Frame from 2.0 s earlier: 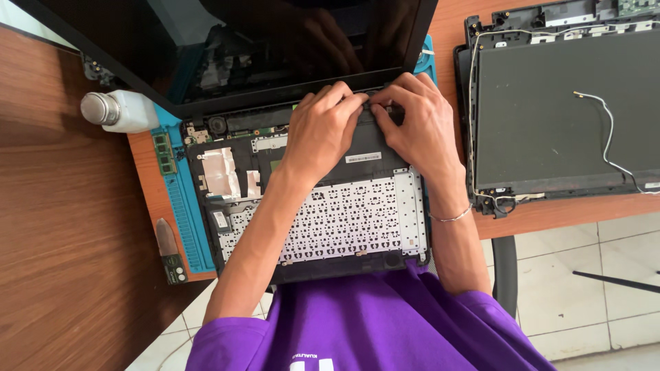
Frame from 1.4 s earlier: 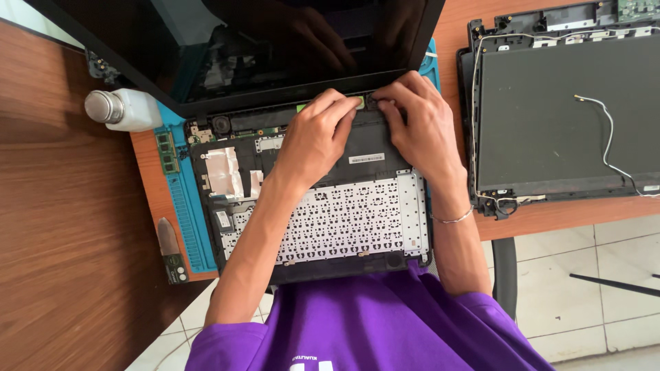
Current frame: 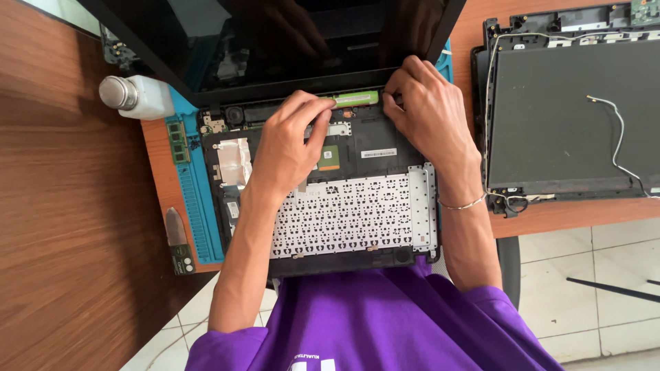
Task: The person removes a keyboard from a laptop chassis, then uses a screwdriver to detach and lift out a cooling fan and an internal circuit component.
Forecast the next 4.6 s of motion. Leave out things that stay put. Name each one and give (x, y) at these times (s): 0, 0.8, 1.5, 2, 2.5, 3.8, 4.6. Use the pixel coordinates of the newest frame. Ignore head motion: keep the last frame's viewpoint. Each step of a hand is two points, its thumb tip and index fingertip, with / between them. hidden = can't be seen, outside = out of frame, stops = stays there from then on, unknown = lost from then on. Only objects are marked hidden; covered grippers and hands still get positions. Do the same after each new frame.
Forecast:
left hand: (328, 112)/(331, 103) (354, 141)/(351, 129) (171, 184)/(163, 183) (169, 190)/(162, 183) (220, 215)/(211, 205) (224, 215)/(209, 196) (231, 214)/(209, 196)
right hand: (387, 94)/(393, 92) (363, 131)/(365, 129) (362, 123)/(367, 113) (391, 124)/(391, 115) (426, 163)/(439, 137) (423, 170)/(439, 134) (423, 175)/(440, 136)

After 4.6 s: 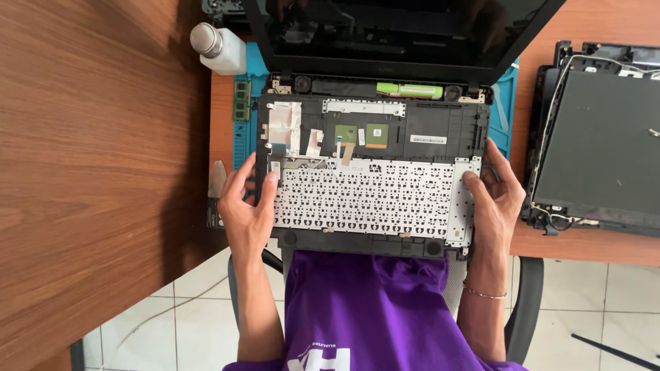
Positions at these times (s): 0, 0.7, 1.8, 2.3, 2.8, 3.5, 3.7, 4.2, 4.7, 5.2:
black laptop top case with silver-backed keyboard: (369, 174) (368, 174) (510, 198) (651, 171) outside outside outside outside outside outside
left hand: (274, 174)/(256, 154) (267, 175)/(251, 151) (437, 170)/(427, 132) (589, 128)/(573, 96) outside outside outside outside outside outside
right hand: (465, 175)/(488, 140) (470, 178)/(502, 140) outside outside outside outside outside outside outside outside

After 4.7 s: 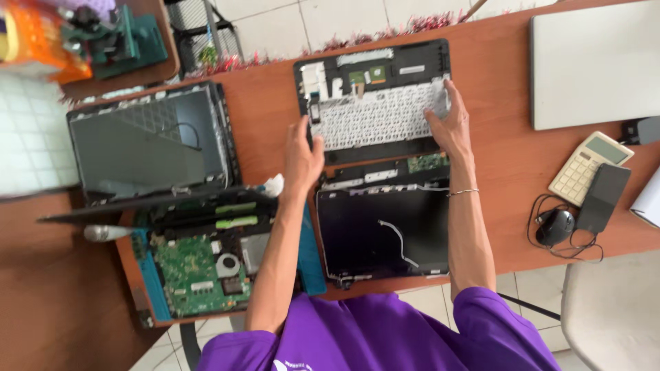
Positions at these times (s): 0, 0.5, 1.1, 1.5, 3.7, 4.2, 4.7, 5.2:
black ASUS laptop: (214, 239) (214, 239) (214, 239) (226, 228) (214, 234) (208, 244) (217, 250) (223, 257)
left hand: (318, 135)/(306, 116) (258, 261)/(264, 251) (161, 270)/(156, 260) (160, 279)/(152, 268) (159, 198)/(147, 192) (150, 248)/(142, 248) (182, 315)/(181, 316) (212, 314)/(212, 310)
right hand: (425, 108)/(447, 75) (339, 218)/(337, 198) (273, 249)/(284, 224) (282, 253)/(290, 230) (270, 252)/(272, 231) (271, 253)/(274, 233) (297, 240)/(301, 222) (269, 242)/(269, 226)

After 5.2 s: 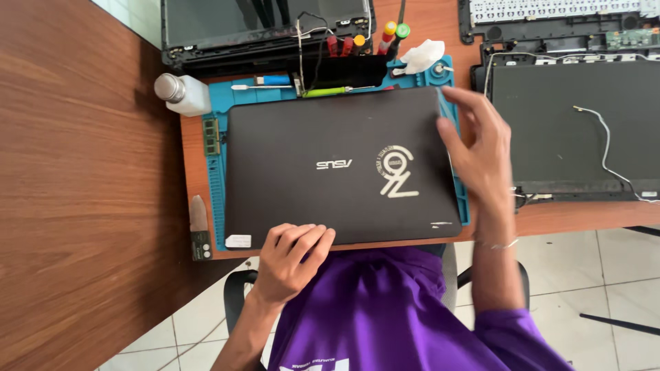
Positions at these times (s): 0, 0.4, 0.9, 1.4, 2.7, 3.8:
black ASUS laptop: (338, 165) (344, 167) (342, 165) (342, 164) (344, 179) (344, 169)
lime green screwdriver: (332, 92) (332, 92) (334, 80) (336, 76) (410, 301) (392, 261)
left hand: (325, 240)/(329, 230) (325, 235)/(331, 227) (325, 233)/(330, 226) (324, 233)/(330, 226) (323, 237)/(329, 236) (319, 215)/(327, 211)
right hand: (441, 120)/(448, 89) (374, 88)/(367, 78) (357, 88)/(363, 79) (360, 80)/(365, 77) (422, 256)/(425, 252) (406, 228)/(401, 217)

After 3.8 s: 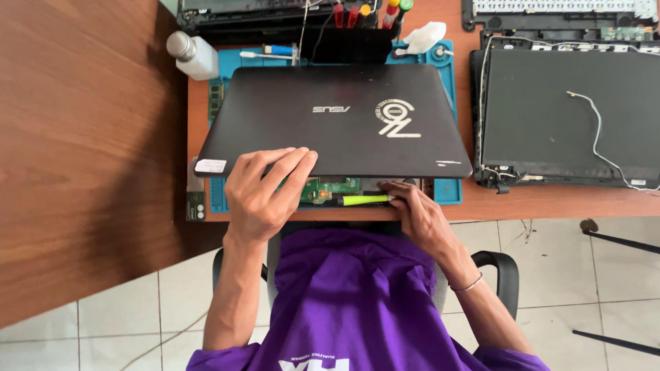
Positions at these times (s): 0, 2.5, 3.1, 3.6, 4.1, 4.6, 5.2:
black ASUS laptop: (334, 122) (327, 94) (325, 95) (325, 95) (331, 93) stops
lime green screwdriver: (371, 199) (375, 152) (333, 160) (213, 148) (214, 138) (224, 138) (209, 137)
right hand: (394, 195)/(389, 182) (400, 165)/(399, 161) (367, 168)/(368, 157) (449, 122)/(450, 105) (464, 119)/(454, 100) (453, 119)/(452, 100) (437, 122)/(443, 100)

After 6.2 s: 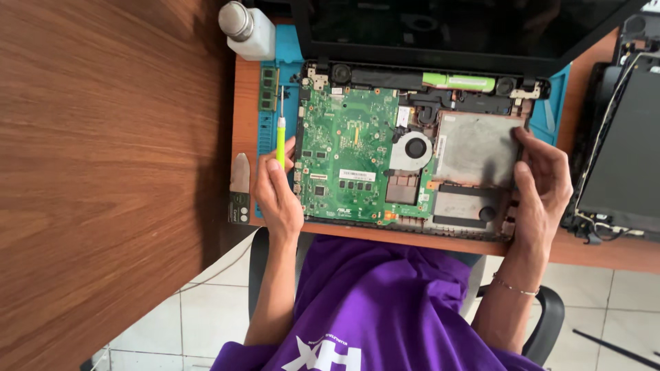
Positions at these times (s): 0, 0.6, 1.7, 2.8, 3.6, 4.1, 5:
lime green screwdriver: (282, 137) (298, 137) (367, 171) (391, 169) hidden hidden hidden
left hand: (273, 161)/(290, 145) (285, 157)/(295, 143) (347, 176)/(365, 165) (384, 182)/(390, 170) (374, 179)/(375, 176) (376, 169)/(380, 161) (366, 174)/(371, 169)
right hand: (518, 162)/(530, 139) (510, 165)/(523, 146) (398, 190)/(399, 163) (399, 184)/(397, 158) (395, 189)/(395, 162) stops

